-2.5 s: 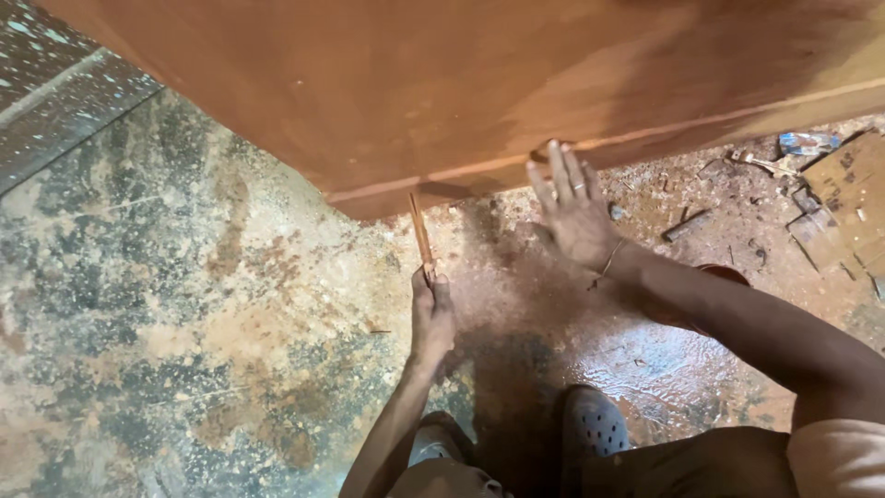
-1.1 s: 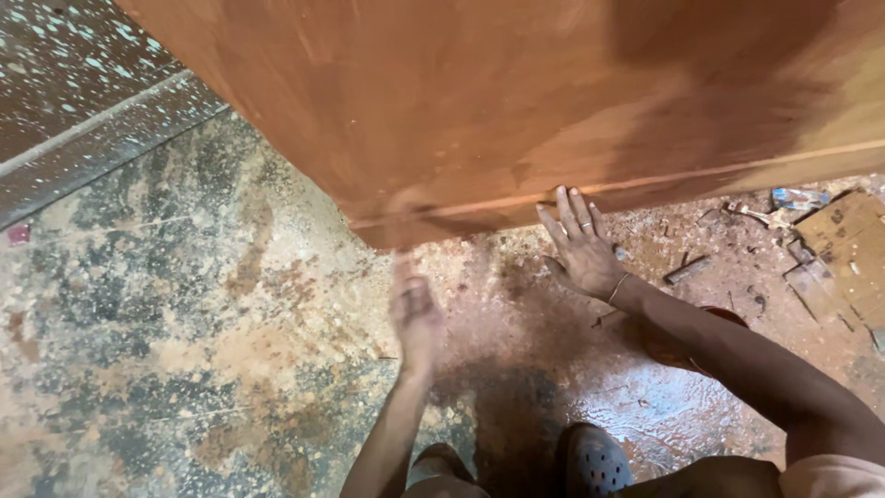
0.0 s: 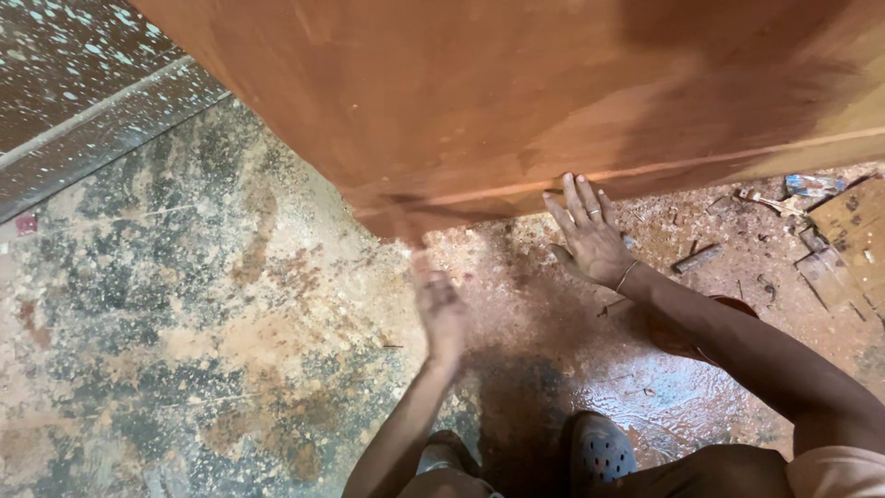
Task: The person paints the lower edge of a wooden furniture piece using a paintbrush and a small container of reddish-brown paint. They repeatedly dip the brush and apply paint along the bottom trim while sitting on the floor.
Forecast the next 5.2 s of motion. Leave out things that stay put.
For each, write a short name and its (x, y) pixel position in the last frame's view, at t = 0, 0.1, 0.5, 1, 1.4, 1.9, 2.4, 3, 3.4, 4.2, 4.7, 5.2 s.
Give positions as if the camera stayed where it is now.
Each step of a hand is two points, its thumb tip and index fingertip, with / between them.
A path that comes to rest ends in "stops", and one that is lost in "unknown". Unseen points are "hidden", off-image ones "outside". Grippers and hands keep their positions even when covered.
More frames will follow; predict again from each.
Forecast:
paintbrush with wooden handle: (419, 253) (483, 246) (439, 241) (513, 214) (362, 249) (518, 230) (399, 249) (356, 279) (509, 252) (415, 258) (397, 272) (512, 258)
left hand: (449, 278)/(416, 245) (496, 281)/(479, 246) (452, 273)/(432, 241) (520, 271)/(498, 226) (393, 283)/(357, 260) (505, 279)/(499, 241) (430, 281)/(396, 253) (383, 299)/(360, 285) (510, 291)/(508, 260) (457, 299)/(421, 272) (419, 298)/(404, 276) (501, 296)/(496, 270)
right hand: (550, 245)/(550, 192) (550, 244)/(552, 193) (552, 244)/(552, 194) (554, 247)/(552, 197) (551, 245)/(550, 197) (554, 245)/(551, 194) (552, 246)/(549, 197) (558, 250)/(553, 206) stops

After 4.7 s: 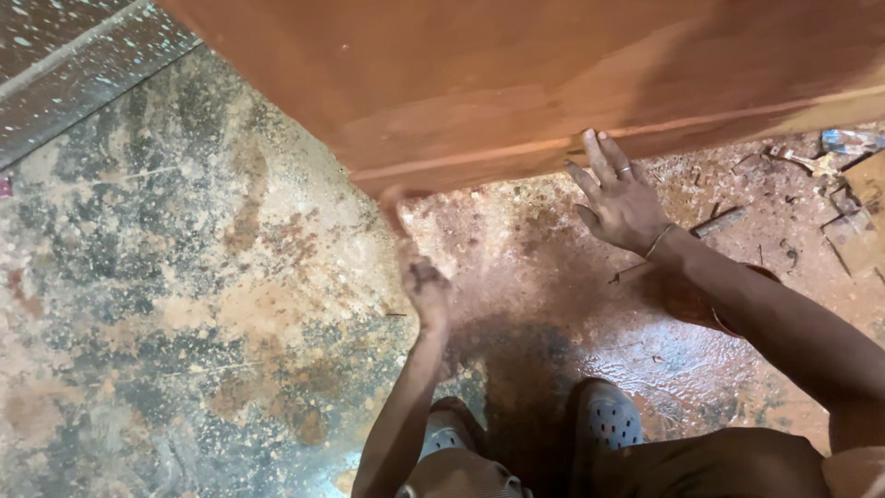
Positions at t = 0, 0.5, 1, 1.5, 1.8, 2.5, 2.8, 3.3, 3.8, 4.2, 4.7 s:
paintbrush with wooden handle: (404, 235) (525, 217) (363, 244) (544, 218) (450, 234) (540, 239) (515, 222) (680, 186) (592, 190) (728, 153) (487, 182)
left hand: (427, 261)/(411, 239) (513, 259)/(507, 232) (390, 255)/(365, 248) (528, 250)/(524, 222) (450, 249)/(458, 236) (545, 288)/(528, 263) (487, 270)/(468, 246) (473, 216)/(471, 189) (400, 121)/(363, 66) (354, 141)/(313, 114) (308, 144)/(329, 96)
right hand: (578, 210)/(570, 164) (579, 211)/(573, 165) (579, 211)/(572, 167) (578, 212)/(572, 168) (578, 212)/(572, 166) (532, 261)/(518, 268) (514, 240)/(512, 252) (656, 195)/(649, 200) (624, 219)/(611, 228) (707, 187)/(697, 180) (511, 199)/(490, 192)

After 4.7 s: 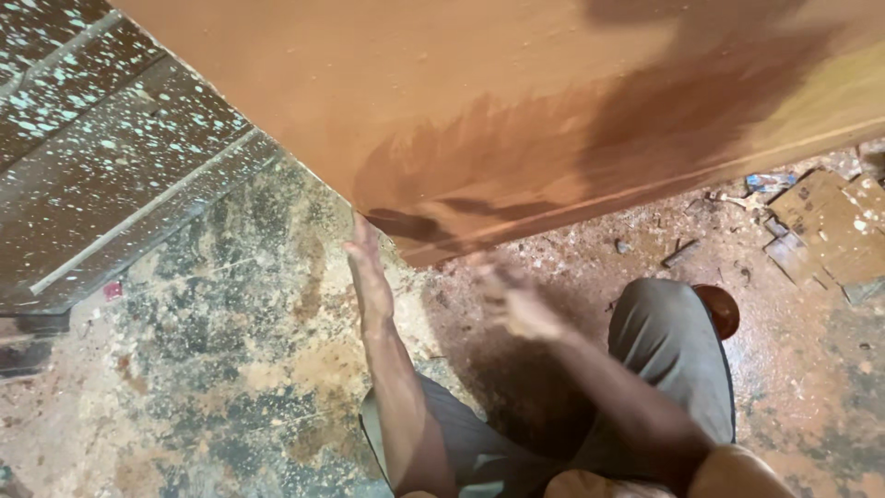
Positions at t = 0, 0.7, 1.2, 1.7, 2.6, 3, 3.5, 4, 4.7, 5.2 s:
paintbrush with wooden handle: (473, 255) (408, 275) (632, 215) (447, 240) (473, 212) (607, 182) (456, 195) (499, 195) (447, 283) (407, 180)
left hand: (346, 248)/(354, 208) (325, 252)/(355, 210) (345, 257)/(355, 212) (326, 257)/(356, 209) (331, 259)/(354, 210) (334, 257)/(355, 214) (333, 251)/(359, 208) (337, 253)/(364, 212) (327, 256)/(360, 212) (325, 258)/(360, 213)
right hand: (493, 265)/(476, 261) (440, 307)/(430, 290) (630, 227)/(615, 242) (476, 260)/(454, 263) (503, 243)/(474, 244) (597, 222)/(588, 233) (507, 237)/(466, 228) (507, 236)/(484, 238) (444, 299)/(442, 302) (464, 280)/(442, 235)

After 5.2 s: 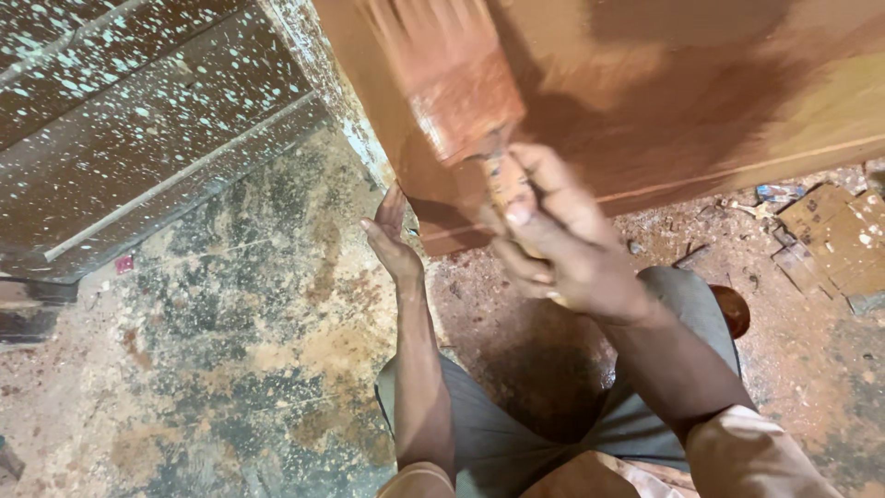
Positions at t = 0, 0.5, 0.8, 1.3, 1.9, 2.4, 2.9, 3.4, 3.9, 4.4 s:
paintbrush with wooden handle: (477, 122) (483, 244) (519, 130) (504, 251) (567, 149) (551, 212) (580, 182) (629, 175) (615, 205) (742, 127)
left hand: (361, 222)/(393, 184) (358, 221)/(390, 182) (361, 222)/(390, 183) (366, 219)/(385, 184) (367, 213)/(372, 191) (365, 213)/(366, 191) (363, 211)/(365, 190) (362, 211)/(362, 190) (363, 209)/(360, 186) (355, 214)/(347, 196)
right hand: (523, 221)/(503, 180) (483, 264)/(474, 256) (560, 198)/(542, 190) (509, 265)/(506, 278) (577, 218)/(566, 202) (569, 245)/(552, 231) (593, 217)/(575, 213) (644, 210)/(627, 192) (623, 226)/(616, 236) (772, 173)/(752, 185)

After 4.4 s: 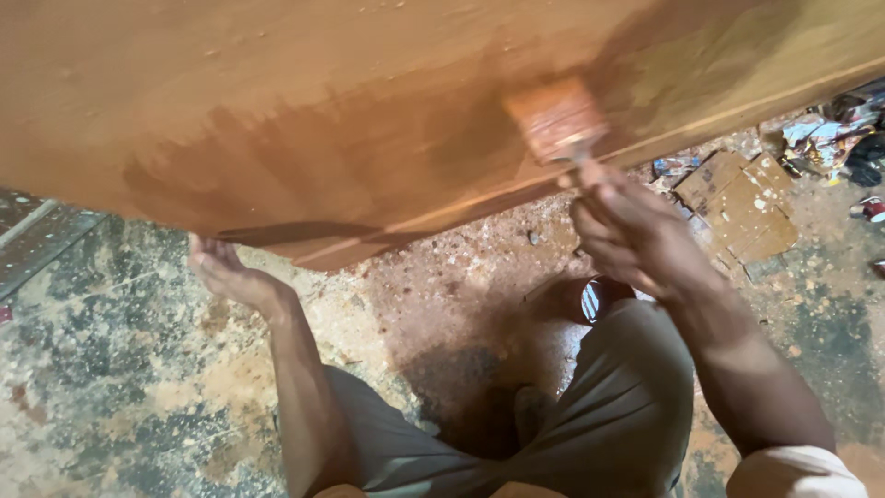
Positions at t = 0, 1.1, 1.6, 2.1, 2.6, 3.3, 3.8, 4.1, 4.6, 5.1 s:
paintbrush with wooden handle: (567, 136) (671, 89) (578, 198) (592, 123) (521, 212) (470, 242) (461, 237) (391, 272) (506, 213) (511, 238)
left hand: (197, 256)/(197, 232) (201, 254)/(201, 231) (202, 254)/(202, 233) (207, 257)/(210, 232) (208, 260)/(212, 233) (209, 254)/(214, 237) (212, 259)/(222, 236) (215, 256)/(224, 235) (219, 256)/(227, 235) (231, 245)/(230, 236)
right hand: (603, 186)/(583, 201) (670, 165)/(673, 143) (592, 218)/(581, 210) (612, 214)/(618, 163) (533, 236)/(523, 221) (487, 280)/(471, 246) (451, 247)/(446, 243) (399, 287)/(395, 272) (488, 234)/(492, 231) (488, 263)/(506, 248)

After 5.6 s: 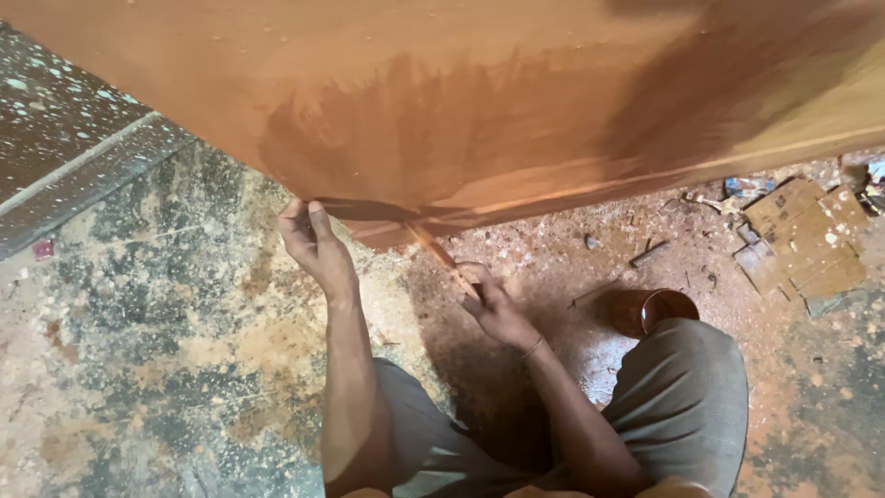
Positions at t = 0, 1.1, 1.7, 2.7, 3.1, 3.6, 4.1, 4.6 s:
paintbrush with wooden handle: (441, 256) (601, 222) (499, 227) (625, 210) (424, 251) (453, 248) (501, 217) (538, 203)
right hand: (464, 293)/(461, 268) (569, 246)/(600, 232) (491, 269)/(494, 258) (586, 244)/(615, 224) (445, 308)/(445, 271) (462, 290)/(462, 256) (505, 271)/(512, 245) (546, 285)/(558, 248)

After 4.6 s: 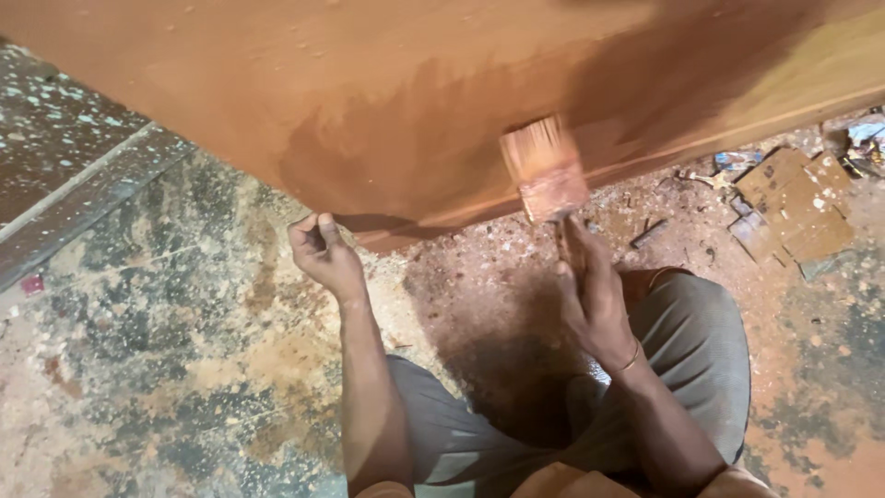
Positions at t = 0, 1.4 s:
paintbrush with wooden handle: (555, 191) (622, 171)
right hand: (568, 269)/(578, 232) (622, 226)/(637, 194)

